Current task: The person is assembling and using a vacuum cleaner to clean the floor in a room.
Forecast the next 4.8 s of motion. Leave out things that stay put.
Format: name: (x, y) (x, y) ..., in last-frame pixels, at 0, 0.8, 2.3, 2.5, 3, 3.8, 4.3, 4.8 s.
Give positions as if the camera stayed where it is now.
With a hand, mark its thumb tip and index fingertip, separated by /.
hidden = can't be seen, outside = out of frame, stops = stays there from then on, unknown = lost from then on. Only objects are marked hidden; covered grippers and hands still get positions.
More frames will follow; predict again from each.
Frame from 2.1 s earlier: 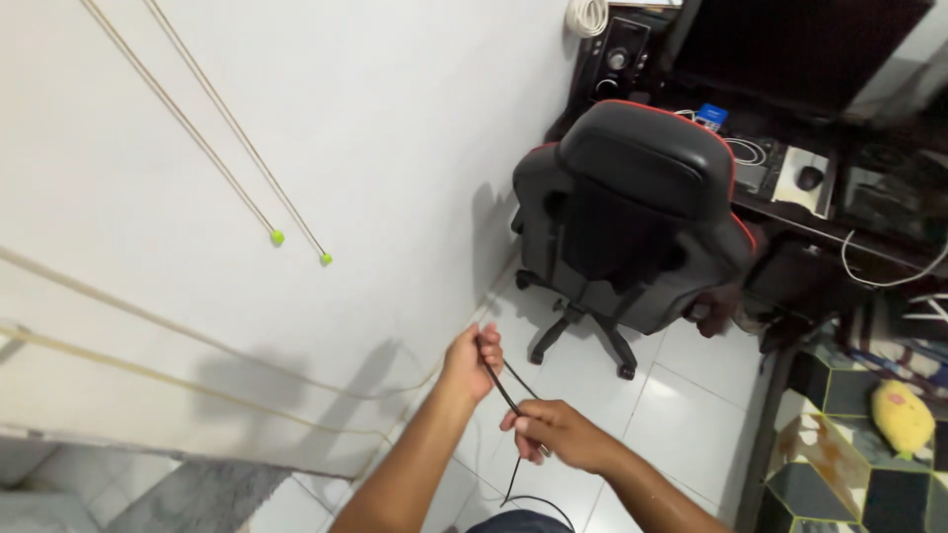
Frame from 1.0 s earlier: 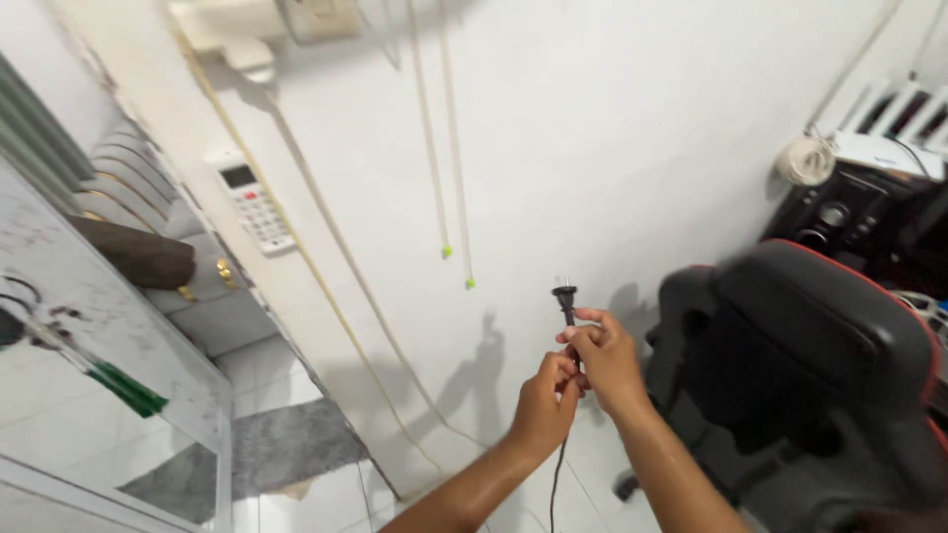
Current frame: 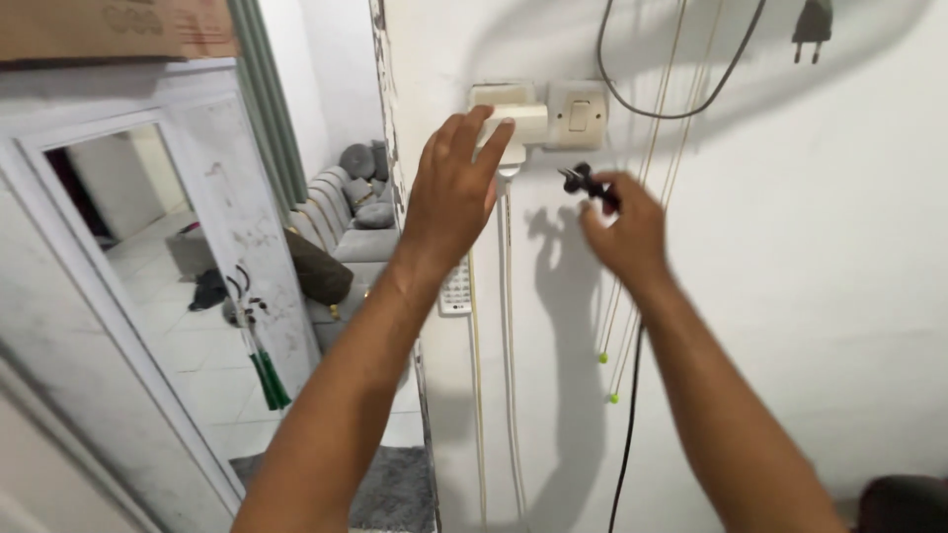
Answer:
black power cord with plug: (588, 184) (520, 180) (556, 120) (555, 120) (559, 126) outside stops
left hand: (491, 173)/(501, 120) (492, 157)/(515, 118) (509, 129)/(472, 153) (510, 129)/(466, 144) (513, 138)/(454, 128) (677, 419)/(675, 389) outside outside
right hand: (580, 202)/(593, 188) (500, 180)/(518, 178) (573, 127)/(569, 109) (569, 127)/(566, 110) (566, 137)/(563, 118) (748, 452)/(766, 440) outside outside

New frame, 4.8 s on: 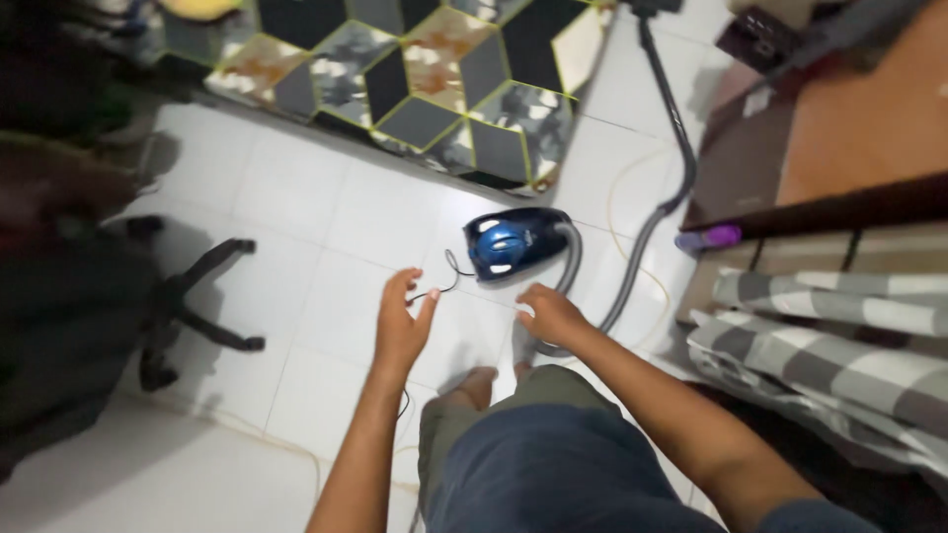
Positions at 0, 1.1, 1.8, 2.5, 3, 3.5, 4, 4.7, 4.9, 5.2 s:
blue canister vacuum body: (515, 243) (515, 243) (523, 231) (524, 227) (512, 239) (479, 251) (498, 225) hidden hidden hidden
vacuum wand with floor nozzle and hose: (670, 104) (670, 104) (679, 163) (702, 123) (691, 113) (692, 75) (708, 21) outside outside outside
left hand: (433, 294)/(416, 273) (509, 291)/(504, 277) (520, 229)/(502, 213) (520, 223)/(498, 206) (536, 243)/(526, 206) (494, 257)/(477, 231) (548, 220)/(537, 214) (682, 3)/(674, 19) outside outside
right hand: (519, 315)/(519, 302) (652, 305)/(652, 307) (662, 212)/(673, 220) (690, 164)/(696, 164) (677, 156)/(684, 153) (668, 184)/(673, 184) (662, 132)/(665, 135) (661, 39)/(667, 47) (667, 10)/(679, 12) outside

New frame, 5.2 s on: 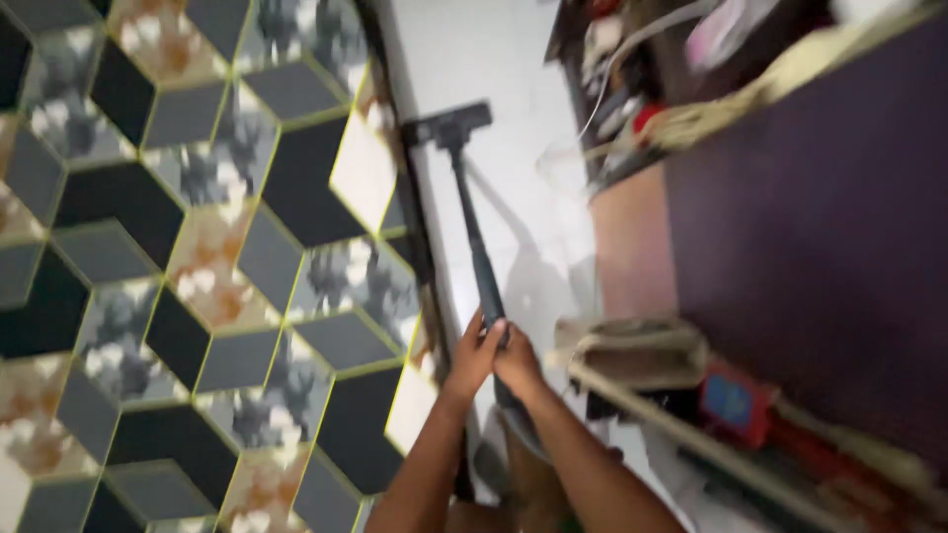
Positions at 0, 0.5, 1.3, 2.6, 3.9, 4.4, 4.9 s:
vacuum wand with floor nozzle and hose: (477, 249) (461, 196) outside (502, 4) (470, 76) (501, 19) (510, 44)
left hand: (502, 335)/(484, 318) (456, 309)/(471, 309) (393, 230)/(397, 237) (429, 215)/(429, 218) (419, 153)/(419, 160) (432, 154)/(430, 166) (431, 160)/(431, 170)
right hand: (485, 347)/(492, 339) (468, 284)/(487, 281) (376, 51)/(385, 57) (508, 83)/(517, 89) (486, 165)/(504, 161) (508, 105)/(527, 106) (497, 137)/(512, 148)

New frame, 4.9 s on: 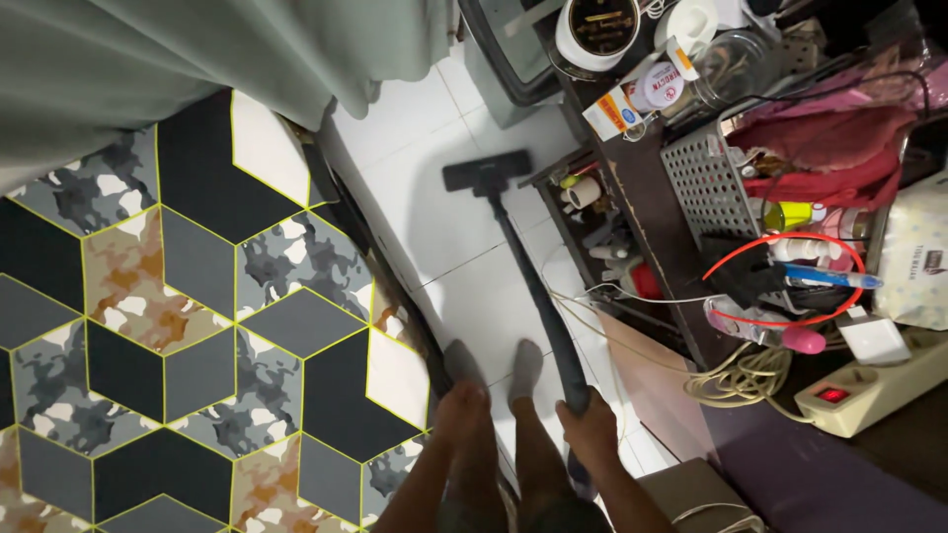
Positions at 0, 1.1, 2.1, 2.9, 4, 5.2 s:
vacuum wand with floor nozzle and hose: (533, 281) (523, 271) (527, 262) (510, 238) (495, 177) (530, 209)
green trash bin with gray rim: (515, 52) (515, 52) (518, 37) (450, 85) (380, 117) (388, 124)
left hand: (481, 391)/(478, 388) (481, 391)/(480, 388) (518, 99)/(503, 90) (415, 130)/(410, 120) (345, 160)/(350, 147) (362, 174)/(358, 164)
right hand: (556, 401)/(568, 399) (554, 378)/(569, 365) (527, 287)/(531, 293) (531, 306)/(539, 314) (506, 221)/(517, 234) (546, 249)/(557, 233)

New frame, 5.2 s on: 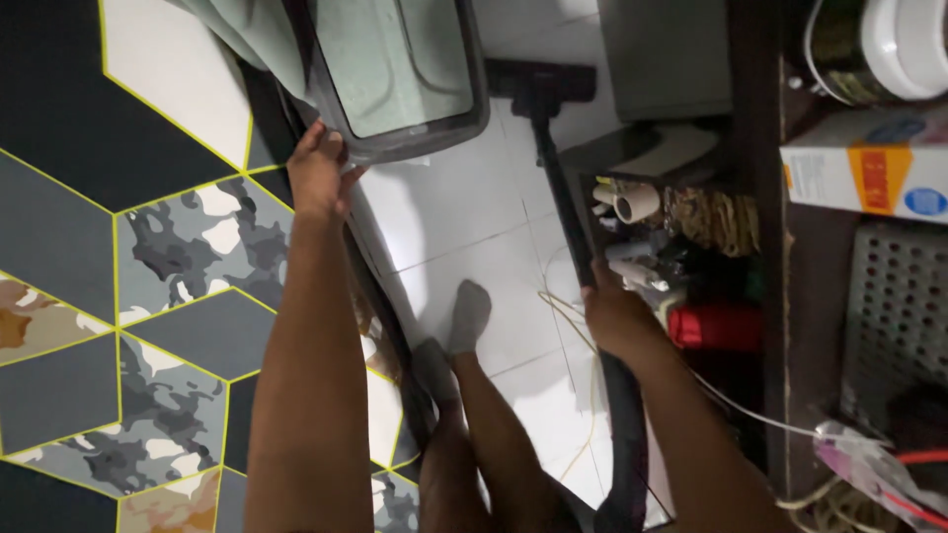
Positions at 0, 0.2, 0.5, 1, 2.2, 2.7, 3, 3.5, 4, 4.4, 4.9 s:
vacuum wand with floor nozzle and hose: (570, 230) (578, 228) (540, 235) (527, 226) (511, 230) (502, 231) (529, 206) (568, 174) (569, 197) (566, 163) (567, 204)
green trash bin with gray rim: (393, 71) (392, 69) (396, 80) (399, 89) (384, 100) (375, 102) (378, 100) (375, 108) (375, 112) (379, 120) (373, 96)
left hand: (336, 139)/(329, 118) (341, 145)/(330, 124) (348, 154)/(336, 132) (350, 153)/(341, 131) (324, 149)/(317, 127) (314, 156)/(312, 134) (316, 157)/(315, 135) (314, 156)/(314, 133) (315, 160)/(315, 139) (318, 160)/(320, 138) (321, 164)/(306, 126)
right hand: (585, 292)/(598, 266) (596, 278)/(605, 250) (544, 262)/(552, 245) (528, 238)/(525, 235) (514, 247)/(504, 251) (488, 255)/(497, 241) (531, 263)/(543, 237) (573, 179)/(574, 158) (591, 232)/(589, 220) (578, 199)/(581, 181) (583, 257)/(585, 237)

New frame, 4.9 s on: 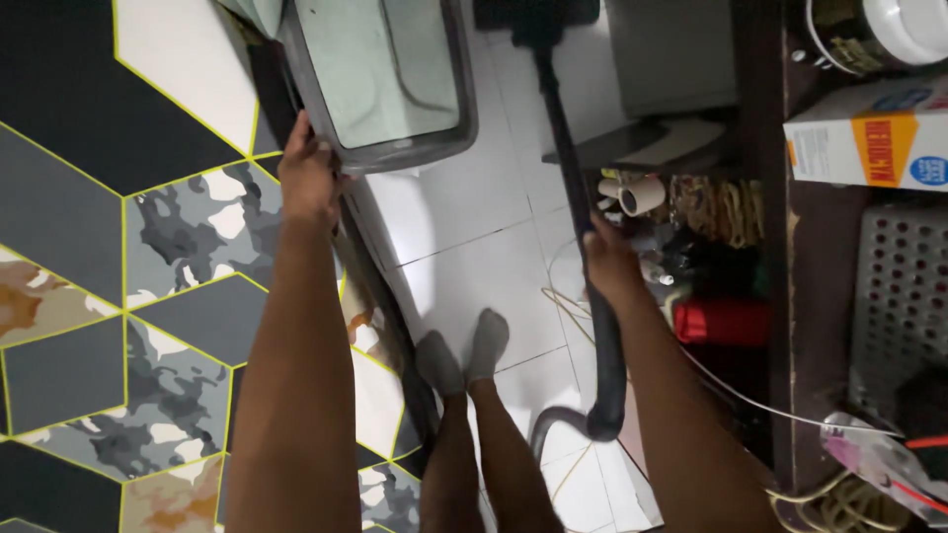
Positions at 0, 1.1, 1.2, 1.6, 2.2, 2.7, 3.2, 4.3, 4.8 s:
vacuum wand with floor nozzle and hose: (575, 192) (550, 312) (555, 321) (565, 346) (509, 176) (485, 174) (464, 259) (422, 249) (544, 388)
green trash bin with gray rim: (379, 77) (596, 28) (609, 19) (634, 9) (618, 34) stops
left hand: (328, 148)/(313, 111) (535, 68)/(520, 22) (555, 52)/(540, 10) (587, 30)/outside (457, 194)/(442, 164) (481, 333)/(489, 321) (528, 420)/(551, 418) (528, 430)/(491, 386) outside
right hand: (590, 245)/(592, 227) (581, 407)/(584, 371) (582, 406)/(585, 370) (585, 423)/(584, 366) (539, 252)/(543, 222) (497, 228)/(506, 197) (486, 335)/(493, 300) (440, 320)/(449, 276) (580, 505)/(590, 457)

